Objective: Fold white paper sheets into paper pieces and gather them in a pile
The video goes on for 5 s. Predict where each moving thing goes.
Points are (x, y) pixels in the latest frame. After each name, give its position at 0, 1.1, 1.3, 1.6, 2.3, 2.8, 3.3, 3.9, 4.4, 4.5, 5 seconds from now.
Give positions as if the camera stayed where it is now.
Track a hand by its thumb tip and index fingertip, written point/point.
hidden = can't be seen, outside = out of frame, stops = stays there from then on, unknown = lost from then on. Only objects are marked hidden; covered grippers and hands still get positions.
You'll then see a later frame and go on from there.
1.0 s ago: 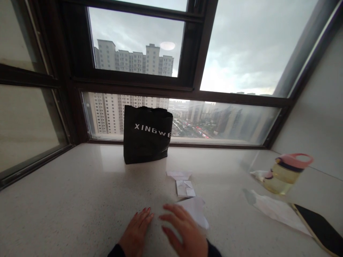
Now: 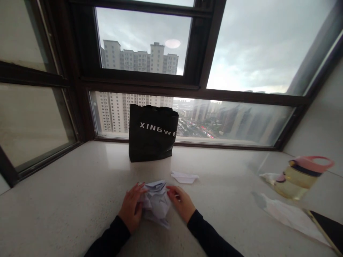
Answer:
pile of folded white paper pieces: (156, 202) (152, 213) (152, 214) (150, 216) (155, 211) (157, 206) (152, 203) (156, 207) (156, 207) (156, 206) (153, 207)
narrow folded white paper boat: (185, 178) (185, 178) (185, 178) (185, 178) (185, 178) (185, 178) (172, 186) hidden hidden hidden hidden
wide white paper airplane: (200, 210) (200, 210) (200, 210) (148, 252) (154, 248) (155, 241) hidden hidden hidden hidden hidden
left hand: (138, 205)/(147, 192) (137, 199)/(138, 181) (135, 195)/(135, 183) (155, 216)/(151, 192) (148, 213)/(147, 194) (139, 199)/(142, 187) (162, 236)/(165, 208) (155, 205)/(151, 184) (146, 210)/(144, 190) (151, 217)/(150, 195) (137, 207)/(139, 188)
right hand: (172, 192)/(168, 187) (179, 187)/(176, 183) (168, 196)/(169, 186) (163, 209)/(157, 192) (163, 204)/(163, 191) (174, 191)/(170, 188) (180, 188)/(178, 190) (163, 199)/(160, 184) (167, 207)/(168, 191) (164, 211)/(163, 194) (176, 198)/(176, 186)

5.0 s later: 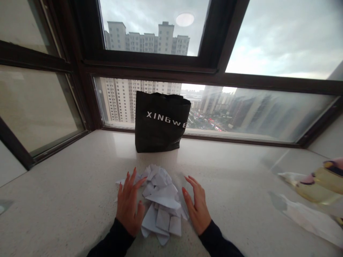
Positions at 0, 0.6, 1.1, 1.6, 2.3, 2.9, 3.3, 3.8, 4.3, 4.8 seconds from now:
pile of folded white paper pieces: (160, 201) (161, 202) (164, 202) (158, 198) (147, 191) (132, 191) (127, 192) (108, 196) (103, 198) (103, 198)
slim white paper airplane: hidden hidden hidden hidden (119, 212) (97, 207) (97, 206) (74, 221) (66, 222) (66, 222)
left hand: (143, 200)/(146, 180) (141, 193)/(146, 177) (158, 209)/(161, 189) (167, 229)/(171, 205) (162, 222)/(163, 207) (144, 216)/(143, 193) (152, 215)/(152, 197) (127, 209)/(136, 197) (148, 213)/(151, 194) (166, 209)/(166, 191)
right hand: (185, 193)/(185, 181) (183, 194)/(183, 181) (174, 206)/(169, 191) (175, 201)/(172, 191) (169, 186)/(165, 185) (154, 179)/(151, 173) (154, 165)/(152, 159) (142, 171)/(139, 168) (159, 195)/(160, 176) (166, 205)/(167, 187)

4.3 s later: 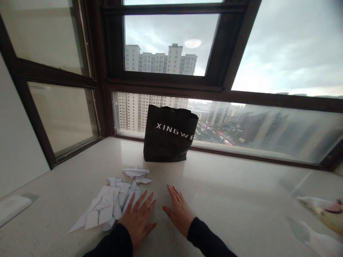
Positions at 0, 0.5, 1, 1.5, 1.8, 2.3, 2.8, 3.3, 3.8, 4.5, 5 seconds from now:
pile of folded white paper pieces: (112, 202) (112, 202) (112, 202) (112, 202) (112, 202) (112, 202) (112, 202) (120, 198) (128, 204) (142, 212) (153, 227)
narrow folded white paper boat: hidden hidden hidden hidden hidden hidden hidden hidden hidden (159, 181) (170, 190)
slim white paper airplane: (82, 220) (82, 220) (82, 220) (82, 220) (82, 220) (82, 220) (82, 220) (82, 220) (96, 212) (105, 210) (107, 212)
left hand: (154, 224)/(157, 204) (171, 222)/(172, 203) (174, 221)/(172, 203) unknown
right hand: (165, 206)/(167, 187) (172, 218)/(173, 199) (172, 217)/(173, 200) (172, 217)/(173, 199) (172, 217)/(173, 199) (172, 217)/(173, 200) (172, 217)/(173, 199) (170, 217)/(172, 199) (170, 215)/(172, 198) (172, 213)/(173, 196) (180, 204)/(181, 188)

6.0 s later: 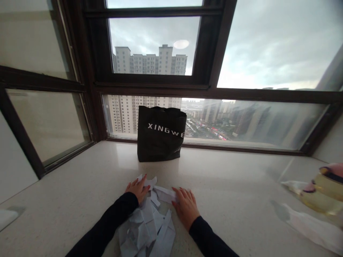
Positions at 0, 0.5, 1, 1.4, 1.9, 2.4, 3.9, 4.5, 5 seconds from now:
pile of folded white paper pieces: (147, 225) (147, 220) (130, 212) stops
narrow folded white paper boat: (165, 193) (172, 189) (163, 199) (161, 202) (159, 206) (156, 196) (180, 183) (163, 204) (166, 204)
flat folded white paper piece: hidden hidden hidden hidden hidden hidden (154, 192) (154, 208) (157, 206)
left hand: (147, 188)/(145, 177) (170, 253)/(170, 210) (156, 201)/(148, 184) (154, 202)/(145, 192) (152, 201)/(146, 194) (147, 197)/(141, 186) (149, 196)/(144, 181) (161, 216)/(155, 199) (161, 218)/(159, 204)
right hand: (177, 203)/(172, 190) (181, 199)/(176, 186) (171, 210)/(166, 198) (170, 207)/(168, 201) (171, 205)/(171, 196) (173, 204)/(176, 186) (185, 195)/(184, 188) (168, 212)/(164, 204) (171, 210)/(168, 202)

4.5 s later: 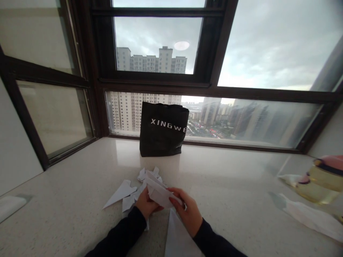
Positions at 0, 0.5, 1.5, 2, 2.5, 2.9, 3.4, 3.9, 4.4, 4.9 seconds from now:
narrow folded white paper boat: (167, 191) (170, 191) (169, 191) (168, 189) (169, 189) (167, 188) (188, 168) (165, 186) (166, 190) (170, 198)
flat folded white paper piece: (159, 196) (161, 194) (162, 192) (161, 190) (162, 191) (162, 192) (165, 191) (163, 192) (162, 192) (167, 201)
left hand: (165, 202)/(159, 188) (166, 204)/(162, 192) (166, 199)/(165, 192) (166, 200)/(164, 190) (166, 198)/(164, 189) (165, 198)/(163, 189) (162, 193)/(164, 191) (163, 191)/(163, 192) (163, 193)/(158, 186) (164, 200)/(167, 199)
right hand: (173, 198)/(168, 191) (175, 196)/(172, 190) (173, 195)/(171, 189) (174, 195)/(172, 188) (173, 195)/(172, 189) (173, 194)/(171, 193) (193, 183)/(189, 178) (178, 191)/(171, 189) (173, 196)/(171, 201) (176, 199)/(173, 198)

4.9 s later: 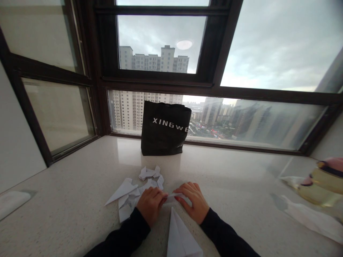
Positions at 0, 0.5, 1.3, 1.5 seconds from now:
pile of folded white paper pieces: (138, 193) (138, 193) (149, 189) (145, 187)
narrow folded white paper boat: (171, 197) (172, 200) (175, 183) (176, 183)
flat folded white paper piece: (168, 199) (170, 202) (175, 185) (176, 185)
left hand: (166, 198)/(168, 197) (168, 202)/(172, 200) (155, 202)/(156, 182) (146, 182)/(149, 171)
right hand: (177, 198)/(174, 197) (175, 199)/(172, 198) (181, 188)/(180, 189) (182, 187)/(180, 189)

